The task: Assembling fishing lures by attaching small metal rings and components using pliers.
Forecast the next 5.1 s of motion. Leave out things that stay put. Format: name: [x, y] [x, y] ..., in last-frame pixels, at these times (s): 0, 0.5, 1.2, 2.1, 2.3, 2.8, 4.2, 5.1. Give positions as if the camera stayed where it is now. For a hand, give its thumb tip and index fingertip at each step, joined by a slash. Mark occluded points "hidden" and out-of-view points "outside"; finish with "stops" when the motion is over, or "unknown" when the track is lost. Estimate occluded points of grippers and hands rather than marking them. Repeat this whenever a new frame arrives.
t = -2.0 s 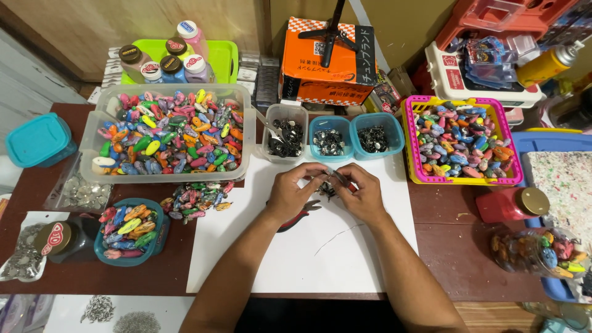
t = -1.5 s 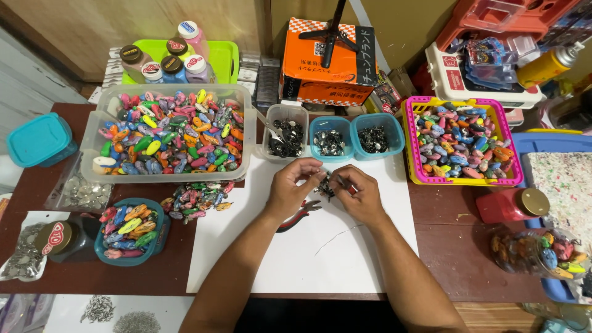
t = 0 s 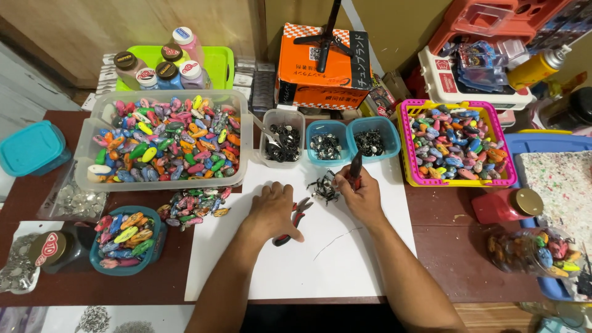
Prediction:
red-and-black short-nose pliers: [295, 218] [297, 199] [308, 176] [303, 183] [303, 183] [304, 182] [291, 175] [291, 175]
red-handled long-nose pliers: [355, 174] [357, 174] [359, 181] [358, 188] [358, 189] [358, 187] [345, 184] [325, 198]
small metal swivel and ring assembly: hidden hidden [330, 174] [331, 175] [331, 176] [329, 175] [316, 170] [314, 168]
left hand: [299, 238]/[287, 202] [300, 215]/[286, 202] [310, 185]/[311, 184] [314, 187]/[306, 194] [313, 187]/[305, 194] [313, 184]/[306, 189] [303, 175]/[290, 181] [303, 175]/[288, 182]
right hand: [338, 176]/[338, 176] [339, 176]/[340, 178] [340, 180]/[342, 181] [337, 182]/[338, 186] [335, 182]/[337, 185] [336, 181]/[336, 185] [337, 195]/[333, 171] [327, 210]/[322, 175]

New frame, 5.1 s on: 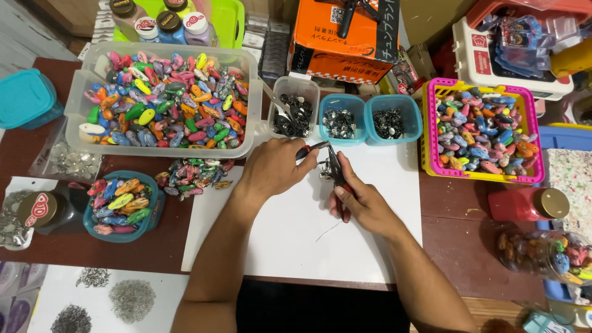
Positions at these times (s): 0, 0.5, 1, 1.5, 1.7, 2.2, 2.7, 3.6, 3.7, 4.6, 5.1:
red-handled long-nose pliers: [339, 178] [340, 178] [336, 176] [334, 176] [335, 176] [335, 176] [335, 177] [339, 177] [340, 180] [370, 161] [359, 171]
right hand: [339, 191]/[337, 154] [340, 189]/[341, 153] [334, 191]/[341, 151] [332, 191]/[339, 151] [332, 190]/[339, 152] [332, 190]/[339, 151] [332, 191]/[340, 153] [331, 196]/[343, 150] [333, 211]/[341, 154] [364, 167]/[359, 149] [355, 174]/[347, 160]

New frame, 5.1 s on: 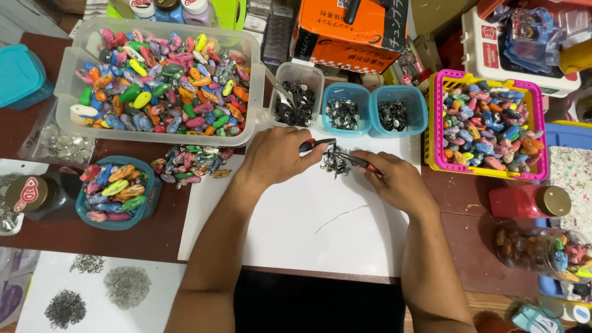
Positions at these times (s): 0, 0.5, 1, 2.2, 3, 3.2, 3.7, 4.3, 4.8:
red-and-black short-nose pliers: [309, 145] [306, 143] [309, 141] [308, 150] [279, 161] stops
red-handled long-nose pliers: [364, 164] [362, 163] [373, 160] [399, 155] [387, 157] [386, 158] [378, 147] [351, 168] [352, 168]
small metal swivel and ring assembly: [335, 146] [334, 145] [337, 142] [366, 141] [355, 154] [355, 156] [347, 142] [337, 124] [340, 129]
left hand: [327, 146]/[304, 150] [326, 144]/[304, 150] [328, 142]/[307, 147] [309, 155]/[294, 150] [350, 151]/[349, 146] [348, 160]/[348, 156] [333, 146]/[345, 124] [329, 128]/[338, 114] [331, 131]/[344, 121]
right hand: [360, 167]/[352, 152] [358, 168]/[351, 154] [348, 159]/[352, 150] [370, 149]/[372, 146] [362, 157]/[360, 153] [361, 159]/[359, 158] [364, 158]/[362, 135] [355, 183]/[340, 149] [359, 179]/[343, 149]

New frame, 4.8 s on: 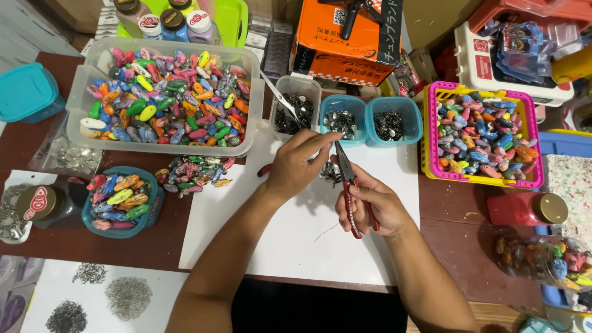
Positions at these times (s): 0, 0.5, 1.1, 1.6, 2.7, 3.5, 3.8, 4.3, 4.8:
red-handled long-nose pliers: [349, 179] [349, 178] [374, 166] [377, 163] [387, 164] stops
small metal swivel and ring assembly: [336, 141] [334, 143] [327, 138] [338, 146] [357, 170] stops
left hand: [327, 143]/[339, 133] [326, 146]/[339, 138] [328, 144]/[334, 126] [337, 154]/[341, 136] [352, 175]/[355, 169] [352, 174]/[355, 169] [352, 174]/[356, 170] [351, 175]/[356, 170] [347, 171]/[352, 165]
right hand: [356, 189]/[340, 160] [347, 198]/[335, 159] [371, 183]/[359, 150] [359, 170]/[358, 153] [362, 173]/[360, 166] [359, 179]/[360, 166] [358, 179]/[359, 166] [358, 178]/[359, 166] [365, 171]/[363, 164]

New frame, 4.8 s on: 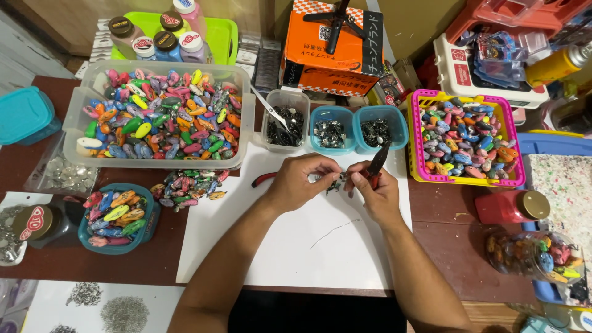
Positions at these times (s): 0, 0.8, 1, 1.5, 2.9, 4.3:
red-handled long-nose pliers: [375, 168] [364, 169] [364, 169] [363, 169] [356, 167] [349, 180]
small metal swivel and ring assembly: [343, 174] [322, 153] [321, 153] [323, 154] [316, 162] [320, 166]
left hand: [336, 176]/[340, 170] [321, 155]/[318, 140] [320, 154]/[318, 141] [321, 155]/[319, 142] [313, 168]/[320, 156] [316, 170]/[326, 158]
right hand: [353, 176]/[351, 169] [344, 178]/[345, 172] [343, 177]/[344, 172] [346, 177]/[343, 170] [353, 175]/[347, 169] [346, 184]/[338, 175]

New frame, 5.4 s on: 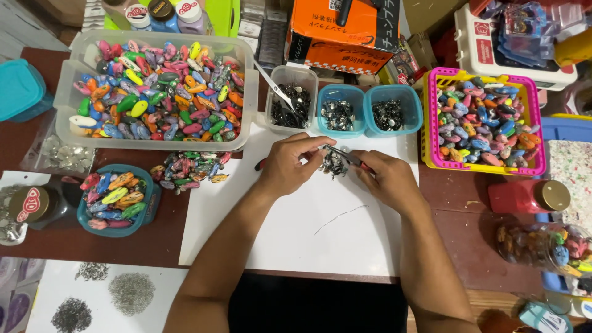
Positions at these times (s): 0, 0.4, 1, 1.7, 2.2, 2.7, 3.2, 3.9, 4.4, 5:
red-handled long-nose pliers: [356, 161] [367, 156] [368, 158] [363, 156] [361, 154] [356, 160] [358, 161] [364, 159] [367, 152] [369, 149]
small metal swivel and ring assembly: [326, 147] [322, 143] [342, 161] [317, 139] [313, 138] [313, 136] [314, 137] [325, 146] [326, 154] [321, 152]
left hand: [323, 152]/[333, 141] [322, 149]/[330, 136] [335, 162]/[340, 157] [318, 145]/[317, 129] [317, 146]/[312, 123] [316, 147]/[313, 124] [318, 146]/[316, 129] [324, 146]/[324, 139] [325, 147]/[322, 149] [318, 141]/[319, 141]
right hand: [354, 167]/[352, 162] [362, 165]/[357, 152] [346, 163]/[346, 159] [343, 162]/[343, 156] [346, 160]/[343, 154] [361, 167]/[352, 152] [363, 163]/[354, 152] [370, 163]/[364, 154] [376, 148]/[382, 145] [377, 148]/[380, 141]

